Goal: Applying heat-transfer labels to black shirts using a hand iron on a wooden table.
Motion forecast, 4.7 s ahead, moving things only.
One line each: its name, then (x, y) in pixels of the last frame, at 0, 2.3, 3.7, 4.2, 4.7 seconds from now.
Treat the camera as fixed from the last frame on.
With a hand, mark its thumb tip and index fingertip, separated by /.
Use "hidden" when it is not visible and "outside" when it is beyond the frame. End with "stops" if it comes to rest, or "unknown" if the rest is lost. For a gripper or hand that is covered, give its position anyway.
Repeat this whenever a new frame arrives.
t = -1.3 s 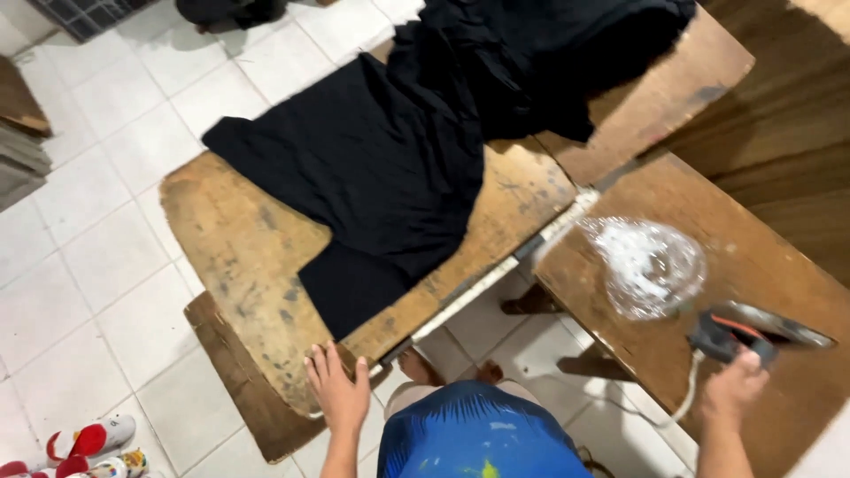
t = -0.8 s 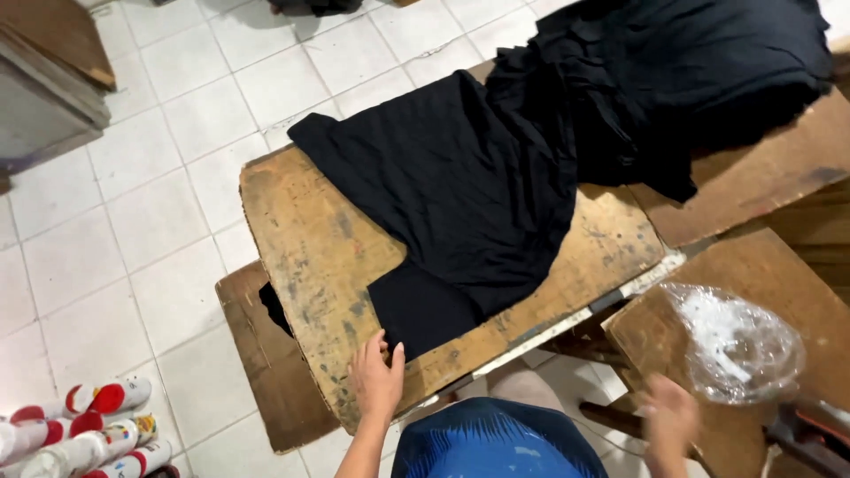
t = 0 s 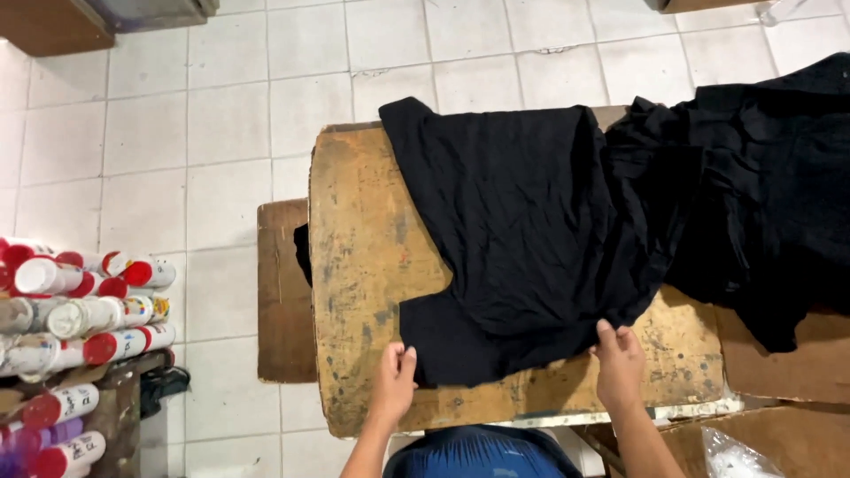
black shirt: (531, 239) (676, 306) (757, 267) (691, 288) (636, 300)
left hand: (410, 350)/(411, 361) (409, 386)/(442, 345) outside/(818, 343) (457, 340)/(468, 309) (446, 367)/(440, 340)
right hand: (604, 323)/(615, 344) (773, 289)/outside unknown

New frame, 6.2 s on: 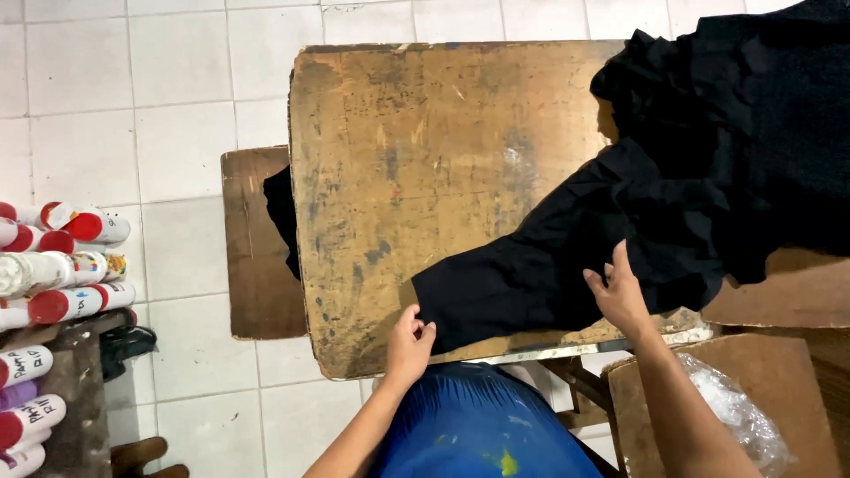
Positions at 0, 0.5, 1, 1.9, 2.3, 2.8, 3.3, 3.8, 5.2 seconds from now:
left hand: (432, 327)/(421, 312) (431, 328)/(423, 320) (454, 344)/(463, 315) (434, 328)/(429, 329) (409, 292)/(405, 273) (408, 281)/(412, 272) (486, 324)/(474, 280) (490, 333)/(492, 292) (430, 337)/(392, 286)
right hand: (587, 271)/(624, 235) (467, 336)/(467, 297) (465, 310)/(468, 311) (594, 261)/(601, 261) (587, 266)/(593, 266) (575, 257)/(578, 258) (573, 263)/(574, 247) (571, 274)/(590, 242) (455, 339)/(458, 294)

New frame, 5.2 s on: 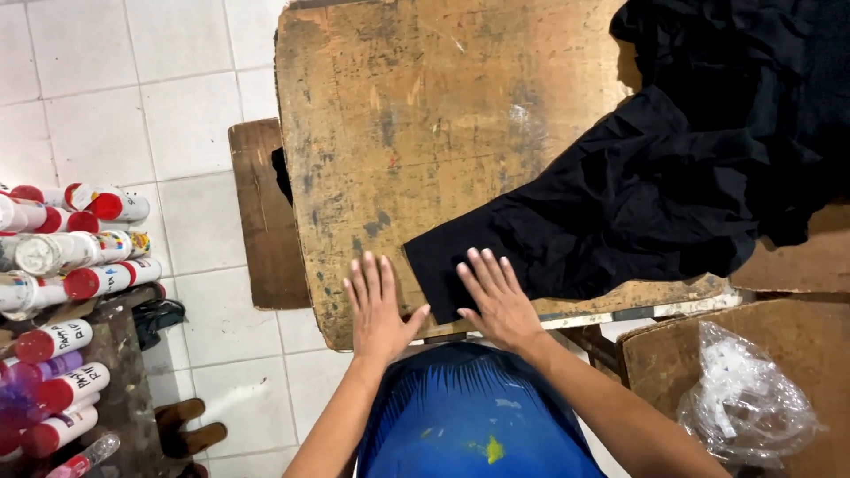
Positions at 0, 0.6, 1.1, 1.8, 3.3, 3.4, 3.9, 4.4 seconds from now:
left hand: (432, 311)/(391, 259) (443, 311)/(425, 265) (438, 316)/(403, 259) (432, 330)/(392, 263) (506, 298)/(485, 254) (505, 299)/(484, 254) (504, 303)/(481, 254) (467, 370)/(441, 327)
right hand: (458, 312)/(460, 265) (449, 319)/(459, 266) (460, 306)/(474, 257) (437, 320)/(450, 260) outside/(570, 466) outside (706, 450)/(702, 442) (714, 412)/(709, 408)

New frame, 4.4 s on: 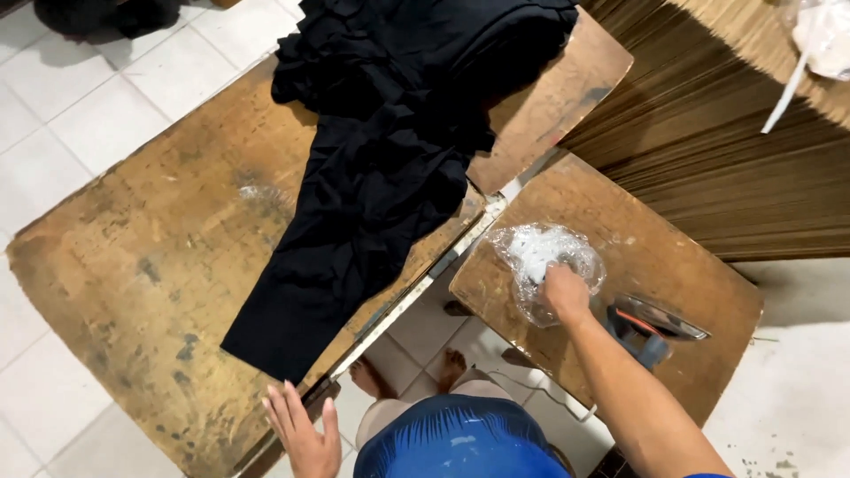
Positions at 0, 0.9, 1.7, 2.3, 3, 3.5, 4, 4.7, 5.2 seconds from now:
small heat-transfer label: hidden hidden (568, 282) (440, 361) (296, 374) (276, 358) (290, 345) (308, 338) (307, 345)
left hand: (328, 401)/(286, 383) (398, 416)/(379, 388) (406, 417)/(391, 393) (417, 382)/(404, 341) (300, 378)/(312, 390) (279, 379)/(291, 387) (287, 363)/(298, 378) (309, 359)/(319, 358) (312, 368)/(320, 366)
right hand: (552, 286)/(552, 286) (545, 285)/(557, 295) (564, 278)/(560, 282) (457, 344)/(454, 351) (286, 370)/(296, 377) (273, 361)/(281, 366) (292, 356)/(296, 359) (296, 340)/(311, 347) (300, 346)/(306, 352)

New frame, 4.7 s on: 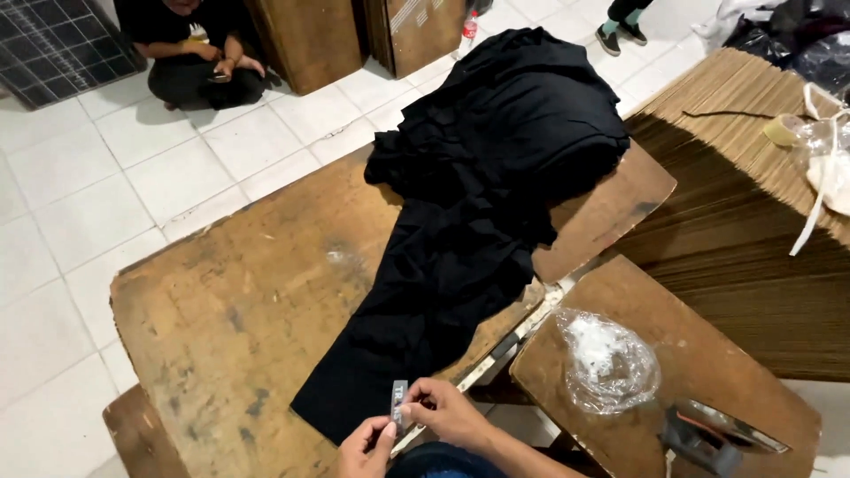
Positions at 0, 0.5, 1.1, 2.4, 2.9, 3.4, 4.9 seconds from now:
small heat-transfer label: (398, 402) (397, 410) (353, 406) (346, 400) stops
left hand: (393, 426)/(399, 426) (395, 435)/(401, 434) outside (362, 467)/(353, 455) (371, 431)/(333, 405) (372, 426)/(331, 404) (377, 426)/(334, 402)
right hand: (398, 403)/(408, 412) (397, 410)/(401, 416) (355, 405)/(360, 403) (360, 405)/(336, 389) (363, 408)/(347, 391) stops

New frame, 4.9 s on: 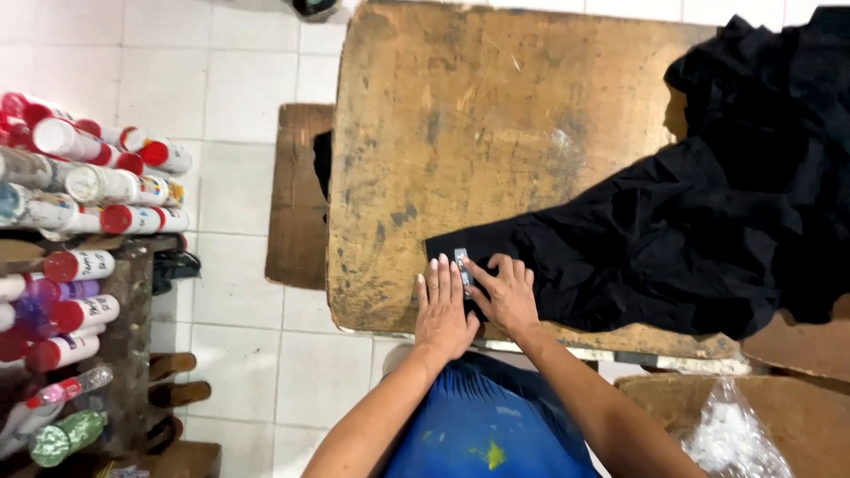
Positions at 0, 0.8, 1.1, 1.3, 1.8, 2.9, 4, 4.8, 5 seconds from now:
left hand: (474, 316)/(455, 265) (423, 327)/(400, 284) (420, 329)/(398, 288) (419, 330)/(398, 289) (421, 328)/(400, 287) (421, 328)/(400, 287) (421, 328)/(401, 288) (422, 328)/(405, 287) (440, 326)/(436, 286)

